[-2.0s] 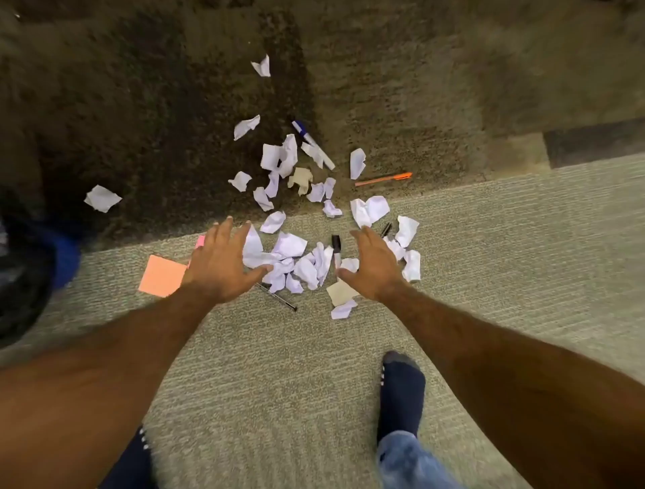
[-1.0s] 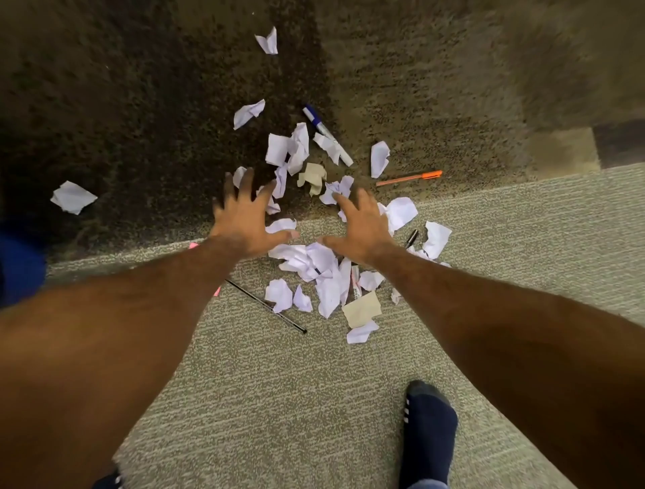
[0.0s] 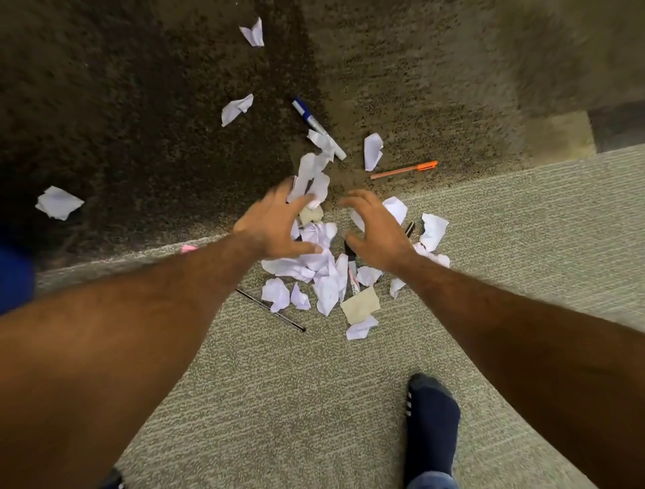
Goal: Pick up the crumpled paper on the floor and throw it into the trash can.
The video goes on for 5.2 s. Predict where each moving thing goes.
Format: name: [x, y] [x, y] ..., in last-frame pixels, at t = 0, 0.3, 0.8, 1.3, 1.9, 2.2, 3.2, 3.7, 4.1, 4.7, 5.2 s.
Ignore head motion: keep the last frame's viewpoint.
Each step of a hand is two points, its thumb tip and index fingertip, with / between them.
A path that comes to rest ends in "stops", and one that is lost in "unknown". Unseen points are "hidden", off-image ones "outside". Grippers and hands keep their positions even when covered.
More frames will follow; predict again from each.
bunch of crumpled white and tan paper: [313, 217] [301, 222] [294, 227] [295, 226] [291, 208] [275, 188] outside outside outside outside outside
left hand: [319, 247]/[312, 190] [295, 267]/[274, 191] [306, 273]/[265, 211] [287, 247]/[282, 215] [270, 195]/[284, 195] [280, 193]/[265, 182] outside outside outside outside outside
right hand: [347, 233]/[341, 201] [321, 245]/[325, 194] [306, 244]/[305, 190] [301, 219]/[303, 200] [297, 191]/[289, 198] [279, 182]/[277, 193] outside outside outside outside [47, 296]/[101, 255]

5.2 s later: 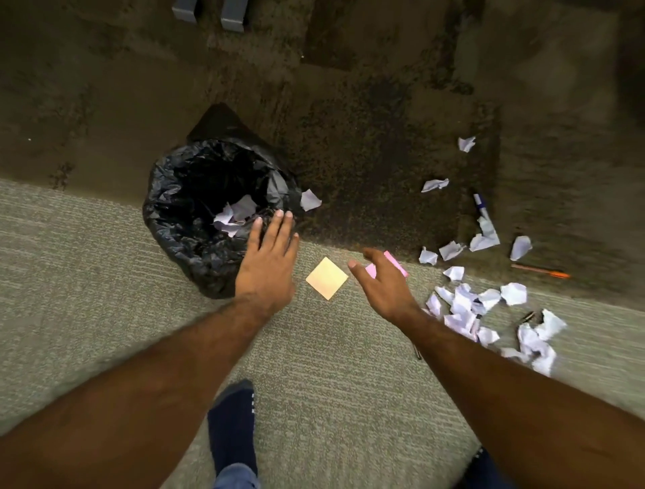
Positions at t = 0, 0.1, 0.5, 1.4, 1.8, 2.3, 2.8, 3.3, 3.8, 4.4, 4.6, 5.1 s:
small bunch of crumpled white paper: hidden hidden hidden [366, 195] [370, 192] [372, 193] [442, 198] [446, 212] [447, 220] [443, 225] [442, 225] [441, 232]
left hand: [297, 274]/[298, 228] [307, 279]/[308, 231] [337, 287]/[336, 238] [399, 229]/[376, 196] [394, 223]/[379, 192] [399, 225]/[380, 193] [446, 224]/[433, 186] [444, 247]/[451, 192] [431, 256]/[455, 214] [434, 240]/[441, 225] [435, 235]/[442, 215] [435, 242]/[445, 224]
right hand: [350, 260]/[362, 248] [362, 275]/[377, 254] [412, 299]/[424, 271] [440, 199]/[458, 172] [427, 171]/[447, 135] [423, 218]/[428, 184] [468, 250]/[487, 221] [446, 259]/[472, 215] [446, 268]/[468, 216] [454, 241]/[454, 235] [459, 236]/[457, 228] [446, 258]/[451, 239]

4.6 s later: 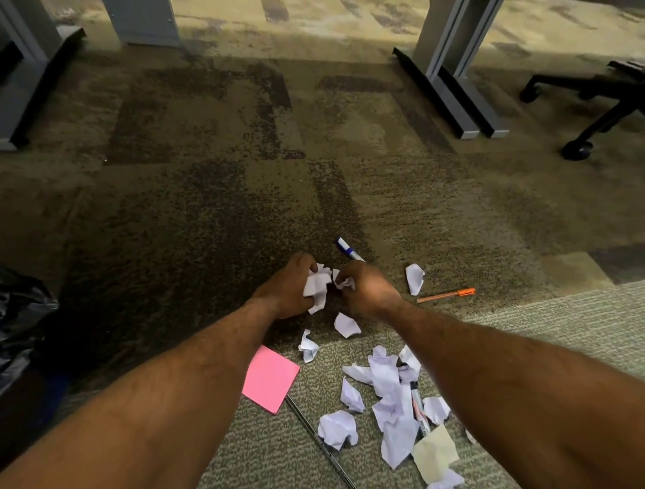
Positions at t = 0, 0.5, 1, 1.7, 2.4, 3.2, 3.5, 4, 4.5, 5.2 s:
small bunch of crumpled white paper: [322, 284] [327, 293] [293, 269] [99, 165] outside outside outside hidden hidden hidden
left hand: [317, 298]/[314, 272] [321, 307]/[324, 280] [295, 283]/[295, 265] [91, 173]/[93, 148] outside outside outside [270, 266]/[287, 235] [296, 370]/[304, 323] [368, 419]/[334, 326]
right hand: [344, 288]/[338, 280] [342, 322]/[340, 296] [338, 306]/[338, 286] [110, 175]/[125, 157] outside [179, 266]/[169, 240] [206, 265]/[198, 238] [328, 251]/[323, 240] [438, 343]/[428, 311] [454, 421]/[449, 344]

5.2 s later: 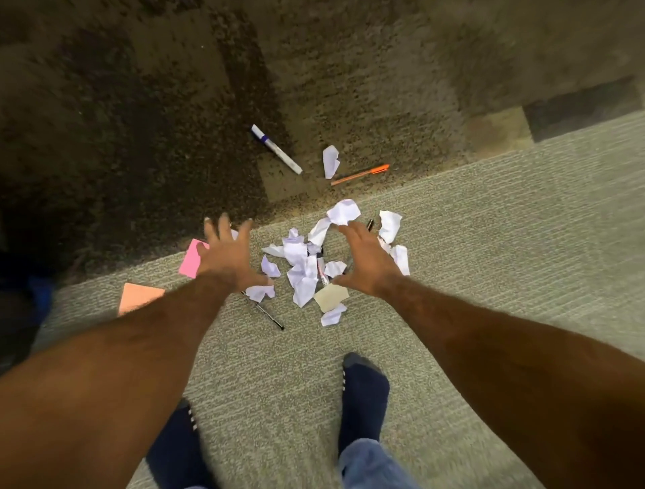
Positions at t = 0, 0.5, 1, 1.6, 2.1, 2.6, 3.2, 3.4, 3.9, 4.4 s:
bunch of crumpled white paper: [294, 252] [284, 249] [283, 246] [287, 242] [280, 225] [229, 220] outside outside outside outside
left hand: [271, 285]/[246, 220] [273, 260]/[270, 221] [262, 269]/[249, 213] [285, 267]/[275, 221] [272, 226]/[272, 217] [226, 215]/[235, 202] outside outside outside outside
right hand: [333, 280]/[341, 225] [292, 266]/[287, 221] [292, 272]/[292, 206] [290, 257]/[295, 210] [288, 223]/[287, 218] [236, 216]/[232, 212] outside outside outside outside

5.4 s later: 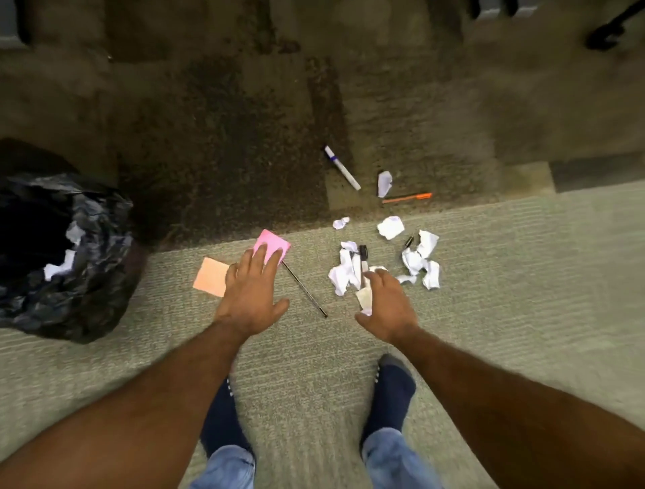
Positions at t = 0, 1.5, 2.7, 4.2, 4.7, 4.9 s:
bunch of white and cream paper scraps: [351, 277] [355, 281] [322, 242] [293, 235] [204, 224] [107, 231]
left hand: [289, 298]/[276, 247] [334, 266]/[342, 257] [339, 227]/[341, 233] [307, 228]/[308, 224] [197, 214]/[197, 203] [67, 217]/[80, 210]
right hand: [355, 315]/[367, 273] [371, 296]/[378, 289] [327, 242]/[329, 236] [328, 243]/[325, 237] [193, 210]/[182, 215] [50, 209]/[50, 223]

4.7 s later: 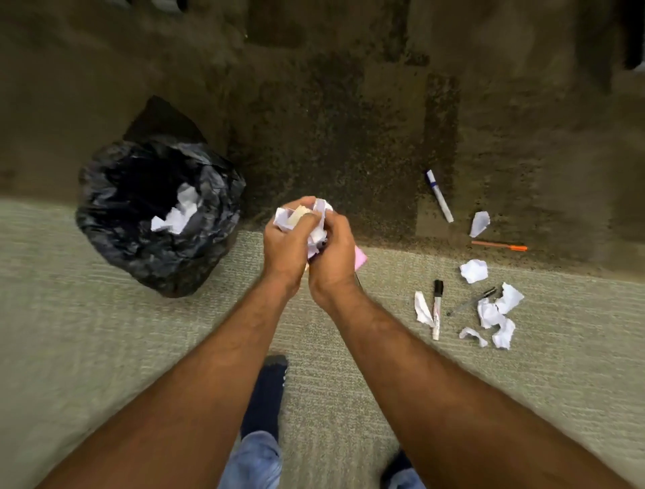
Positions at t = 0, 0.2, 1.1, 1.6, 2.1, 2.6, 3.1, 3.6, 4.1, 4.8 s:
bunch of white and cream paper scraps: [304, 222] [225, 205] [179, 209] [179, 209] hidden hidden hidden hidden hidden hidden
handful of white paper scraps: [423, 309] [423, 309] [423, 309] [423, 309] [423, 309] [428, 315] [452, 285] [479, 271] [474, 275] [484, 229]
handful of crumpled white paper: [498, 315] [498, 315] [498, 315] [498, 315] [498, 315] [493, 320] [502, 321] [489, 313] [496, 319] [505, 295]
left hand: [319, 219]/[319, 207] [214, 193]/[221, 187] [266, 267]/[241, 223] [364, 310]/[341, 260] [430, 337]/[433, 292] [425, 313]/[432, 301] [447, 286]/[456, 280] [482, 279]/[468, 251] [469, 274]/[465, 264] [491, 238]/[469, 234]
right hand: [320, 215]/[301, 213] [207, 185]/[198, 194] [280, 265]/[288, 228] [413, 330]/[428, 300] [455, 349]/[472, 326] [464, 337]/[478, 325] [502, 335]/[502, 332] [486, 312]/[509, 320] [502, 322]/[509, 319] [521, 293]/[524, 294]

